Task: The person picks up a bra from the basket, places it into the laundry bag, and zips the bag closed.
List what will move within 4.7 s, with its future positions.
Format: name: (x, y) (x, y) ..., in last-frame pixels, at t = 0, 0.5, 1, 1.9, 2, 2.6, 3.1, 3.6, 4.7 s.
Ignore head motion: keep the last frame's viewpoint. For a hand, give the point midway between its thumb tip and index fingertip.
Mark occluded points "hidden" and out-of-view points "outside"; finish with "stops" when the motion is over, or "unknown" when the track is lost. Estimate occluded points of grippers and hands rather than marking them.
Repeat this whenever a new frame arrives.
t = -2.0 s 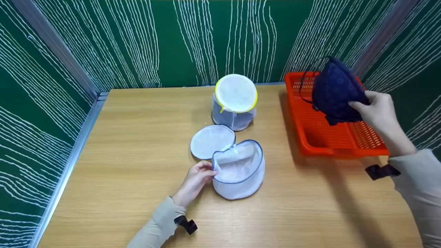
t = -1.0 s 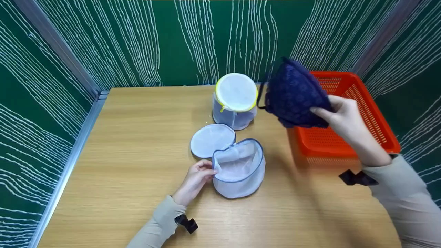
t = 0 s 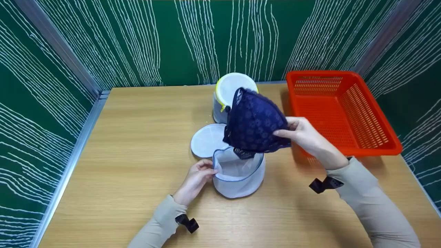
navy lace bra: (254, 124) (247, 140) (248, 149) (241, 164) (240, 164) (235, 165) (233, 166) (229, 166) (224, 163)
white mesh laundry bag with blue zipper trim: (236, 172) (236, 176) (236, 178) (234, 180) (234, 180) (232, 180) stops
left hand: (224, 167) (223, 166) (222, 164) (219, 160) (218, 160) (218, 160) (215, 159) (217, 158) (219, 156)
right hand: (279, 129) (273, 140) (274, 147) (272, 158) (271, 158) (259, 161) (255, 164) (249, 164) (245, 170)

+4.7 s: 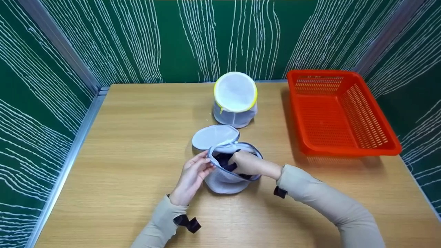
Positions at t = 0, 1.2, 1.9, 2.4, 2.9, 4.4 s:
navy lace bra: (224, 161) (224, 163) (233, 168) (233, 168) (233, 168) (239, 167)
left hand: (219, 154) (216, 155) (214, 156) (214, 155) (210, 154) (209, 157)
right hand: (244, 169) (238, 175) (262, 146) (267, 158) (268, 157) (277, 152)

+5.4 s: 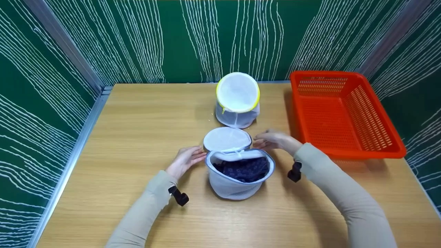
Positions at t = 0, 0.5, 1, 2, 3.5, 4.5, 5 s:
navy lace bra: (243, 169) (243, 169) (240, 176) (240, 182) hidden hidden hidden
white mesh laundry bag with blue zipper trim: (236, 176) (236, 175) (236, 176) (239, 177) (241, 179) (244, 182) (243, 188)
left hand: (211, 147) (216, 146) (216, 148) (218, 142) (223, 171) (236, 152) (243, 162)
right hand: (263, 138) (258, 141) (259, 144) (268, 137) (277, 158) (270, 157) (267, 160)

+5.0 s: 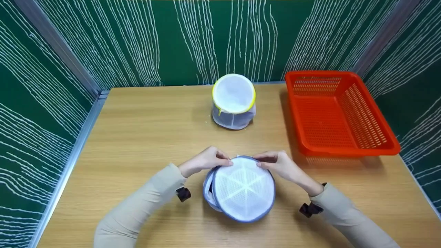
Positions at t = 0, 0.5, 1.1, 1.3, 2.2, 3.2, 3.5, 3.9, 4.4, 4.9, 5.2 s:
white mesh laundry bag with blue zipper trim: (241, 188) (240, 192) (238, 195) (237, 196) (236, 198) (233, 192) stops
left hand: (240, 162) (240, 165) (241, 166) (241, 167) (241, 171) (229, 166) (224, 166) (223, 170) (229, 159) (249, 157) (254, 163)
right hand: (264, 159) (264, 156) (255, 155) (251, 158) (249, 163) (263, 160) (268, 160) (267, 164) (265, 163) stops

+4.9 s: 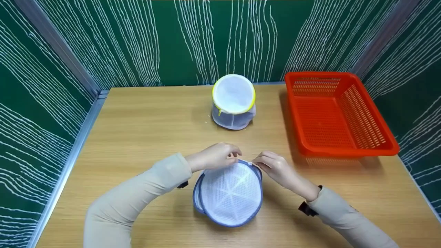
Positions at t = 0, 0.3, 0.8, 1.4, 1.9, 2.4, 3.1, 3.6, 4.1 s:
white mesh laundry bag with blue zipper trim: (230, 193) (230, 194) (230, 196) (230, 193) (228, 187) (227, 186) (225, 183) (226, 185) (226, 189)
left hand: (248, 156) (253, 162) (248, 166) (236, 161) (223, 156) (219, 159) (232, 146) (252, 155) (249, 160)

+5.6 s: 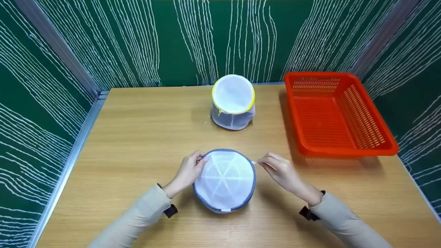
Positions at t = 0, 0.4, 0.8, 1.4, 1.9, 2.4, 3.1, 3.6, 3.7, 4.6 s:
left hand: (216, 157) (217, 158) (222, 150) (248, 150) (251, 157) (240, 156) (218, 157) (221, 155) (223, 152) (247, 156)

